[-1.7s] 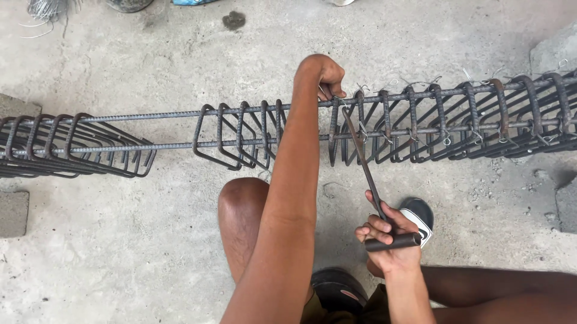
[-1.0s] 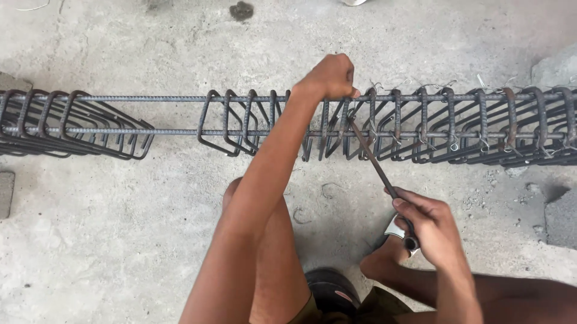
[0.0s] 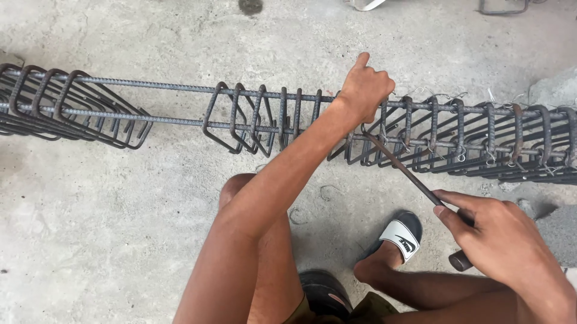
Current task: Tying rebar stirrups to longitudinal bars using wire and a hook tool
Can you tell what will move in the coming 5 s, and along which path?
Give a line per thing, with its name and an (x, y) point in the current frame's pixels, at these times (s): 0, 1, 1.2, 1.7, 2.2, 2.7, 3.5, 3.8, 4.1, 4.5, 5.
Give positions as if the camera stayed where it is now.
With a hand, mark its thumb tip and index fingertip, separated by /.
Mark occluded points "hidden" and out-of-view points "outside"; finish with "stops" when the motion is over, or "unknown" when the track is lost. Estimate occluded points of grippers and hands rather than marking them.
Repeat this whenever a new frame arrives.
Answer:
metal rebar hook tool with T-handle: (418, 184) (408, 173) (407, 170) (415, 165) (421, 160) (425, 157) (416, 156) (427, 149) (442, 141) (437, 145) (437, 146)
thin silver tie wire: (364, 127) (362, 107) (358, 104) (363, 101) (365, 104) (365, 104) (363, 102) (372, 95) hidden hidden hidden
left hand: (360, 103)/(364, 102) (356, 97)/(359, 96) (362, 95)/(355, 94) (365, 92)/(360, 90) (362, 99)/(360, 95) (361, 101)/(359, 96) (367, 93)/(348, 98) (371, 90)/(349, 99) (374, 122)/(348, 99) (364, 110)/(353, 100) (359, 106)/(358, 101)
right hand: (450, 215)/(444, 205) (429, 197)/(424, 185) (429, 194)/(416, 185) (438, 192)/(437, 180) (455, 194)/(452, 179) (465, 193)/(461, 168) (448, 186)/(446, 170) (460, 180)/(459, 159) (473, 175)/(477, 161) (468, 179)/(472, 166) (466, 179)/(470, 166)

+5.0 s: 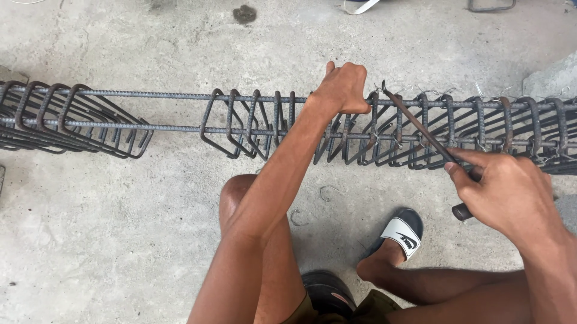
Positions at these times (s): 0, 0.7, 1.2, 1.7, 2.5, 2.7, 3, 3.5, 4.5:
metal rebar hook tool with T-handle: (432, 140) (427, 151) (420, 161) (417, 154) (415, 151) (414, 149) (415, 148) (412, 152) (372, 128)
thin silver tie wire: hidden (367, 103) (356, 101) (363, 103) (363, 97) (363, 98) (363, 98) (360, 102) (339, 102)
left hand: (355, 106)/(354, 101) (364, 102)/(352, 96) (356, 98)/(356, 95) (360, 92)/(355, 92) (354, 90)/(350, 93) (352, 91)/(348, 95) (354, 91)/(349, 95) (359, 87)/(349, 95) (348, 127)/(360, 103)
right hand: (462, 171)/(465, 158) (458, 180)/(456, 168) (451, 176)/(441, 171) (443, 170)/(435, 169) (445, 184)/(443, 164) (447, 180)/(446, 161) (448, 180)/(446, 158) (441, 177)/(439, 167) (378, 149)/(378, 138)

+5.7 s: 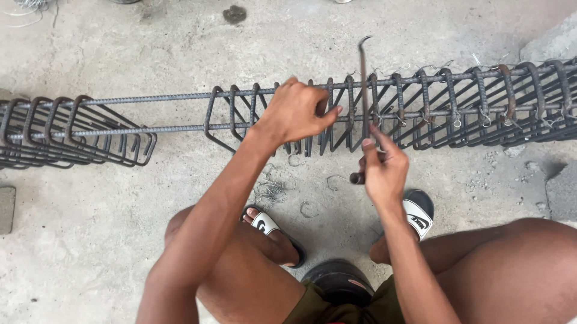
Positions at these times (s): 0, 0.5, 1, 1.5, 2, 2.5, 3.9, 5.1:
metal rebar hook tool with T-handle: (365, 112) (356, 125) (350, 128) (351, 125) (352, 126) (354, 119) (333, 131) (428, 81)
thin silver tie wire: hidden hidden hidden hidden hidden (244, 187) (260, 188) (323, 85)
left hand: (337, 110)/(320, 115) (264, 209)/(259, 200) (262, 207)/(258, 198) (257, 202)/(257, 199) (255, 194)/(259, 193) (246, 188)/(248, 185) (261, 190)/(265, 185) (329, 84)/(337, 85)
right hand: (368, 141)/(370, 127) (359, 153)/(361, 138) (360, 153)/(359, 141) (360, 153)/(360, 141) (360, 152)/(360, 142) (354, 155)/(357, 140) (340, 161)/(341, 148) (444, 102)/(444, 89)

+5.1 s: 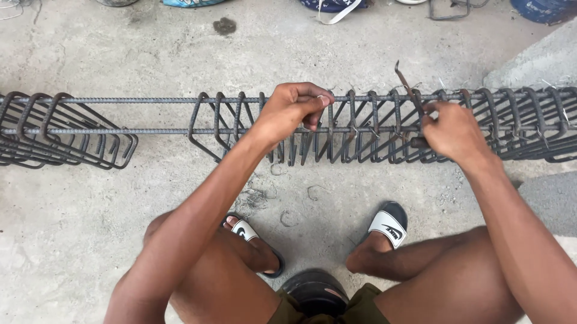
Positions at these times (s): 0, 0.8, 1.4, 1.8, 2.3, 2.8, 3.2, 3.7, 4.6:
thin silver tie wire: (321, 100) (316, 110) (341, 111) (358, 107) (366, 112) (364, 118) (358, 132) (359, 135) (355, 152)
left hand: (327, 99)/(334, 101) (325, 90)/(333, 89) (334, 97)/(341, 95) (361, 112)/(353, 116) (359, 97)/(360, 121) (360, 107)/(361, 134) (353, 127)/(347, 144) (354, 124)/(345, 141) (354, 146)/(328, 167)
right hand: (429, 123)/(429, 111) (412, 123)/(411, 110) (354, 120)/(350, 109) (365, 114)/(363, 119) (360, 124)/(358, 134) (361, 130)/(353, 130) (383, 139)/(364, 137) (362, 144)/(362, 137) (360, 160)/(364, 175)

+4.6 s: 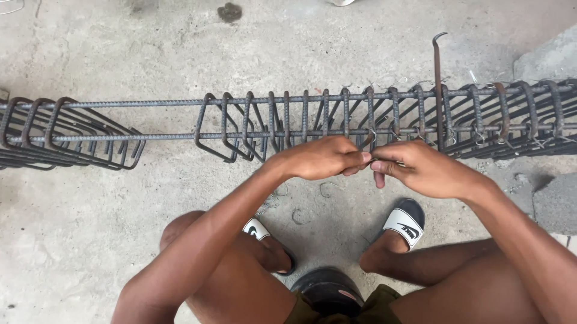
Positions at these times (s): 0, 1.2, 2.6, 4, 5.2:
thin silver tie wire: (371, 159) (386, 144) (382, 128) (382, 176) (380, 124)
left hand: (369, 154)/(340, 177) (371, 120)/(360, 148) (371, 104)/(355, 131) (374, 183)/(355, 201) (394, 140)/(388, 146)
right hand: (375, 167)/(380, 183) (394, 131)/(379, 166) (402, 138)/(391, 149) (412, 167)/(396, 164) (424, 153)/(417, 97)

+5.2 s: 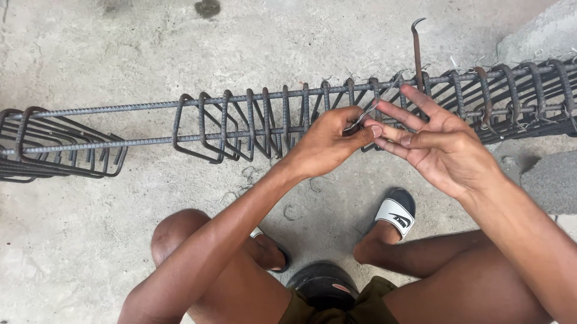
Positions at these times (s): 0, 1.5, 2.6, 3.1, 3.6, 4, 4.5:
thin silver tie wire: (363, 117) (362, 132) (363, 139) (360, 126) (364, 138) (373, 150) (364, 158)
left hand: (378, 133)/(373, 140) (354, 129)/(340, 151) (356, 138)/(344, 157) (346, 123)/(336, 144) (352, 134)/(339, 153) (360, 148)/(344, 164) (352, 153)/(340, 169)
right hand: (409, 145)/(400, 88) (412, 132)/(407, 72) (403, 137)/(396, 81) (384, 141)/(371, 127) (395, 144)/(383, 148) (403, 138)/(403, 168) (399, 144)/(373, 131)

